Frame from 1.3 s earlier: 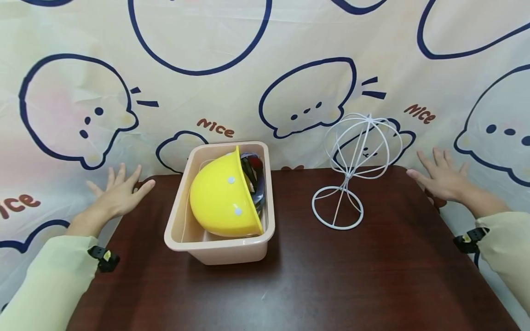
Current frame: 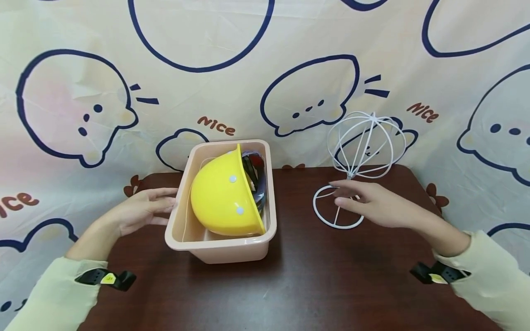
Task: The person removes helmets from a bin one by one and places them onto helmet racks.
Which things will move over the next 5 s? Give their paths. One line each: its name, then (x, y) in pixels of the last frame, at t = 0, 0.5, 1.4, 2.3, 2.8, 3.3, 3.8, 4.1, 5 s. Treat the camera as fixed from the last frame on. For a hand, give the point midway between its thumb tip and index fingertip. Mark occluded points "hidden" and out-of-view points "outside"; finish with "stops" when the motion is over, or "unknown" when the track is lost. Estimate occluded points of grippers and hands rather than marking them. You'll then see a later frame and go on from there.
yellow hard hat: (226, 193) (226, 193) (226, 193) (227, 189) (229, 173) (237, 149) (241, 127) (244, 125) (244, 108)
left hand: (175, 195) (176, 198) (176, 198) (176, 198) (177, 198) (171, 190) (203, 183) (220, 175) (202, 141)
right hand: (328, 193) (272, 181) (233, 181) (239, 165) (248, 143) (267, 122) (282, 112) (286, 118) (279, 127)

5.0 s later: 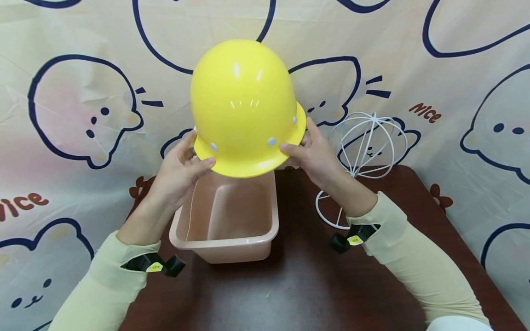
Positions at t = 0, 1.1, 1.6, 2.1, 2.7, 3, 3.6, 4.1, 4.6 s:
yellow hard hat: (246, 109) (265, 106) (310, 92) (364, 83) (382, 106) (380, 118) (371, 137) stops
left hand: (205, 142) (229, 137) (269, 125) (316, 115) (333, 130) (333, 138) (330, 154) stops
right hand: (280, 127) (297, 125) (338, 118) (389, 113) (406, 134) (401, 143) (394, 158) (390, 163) (393, 163)

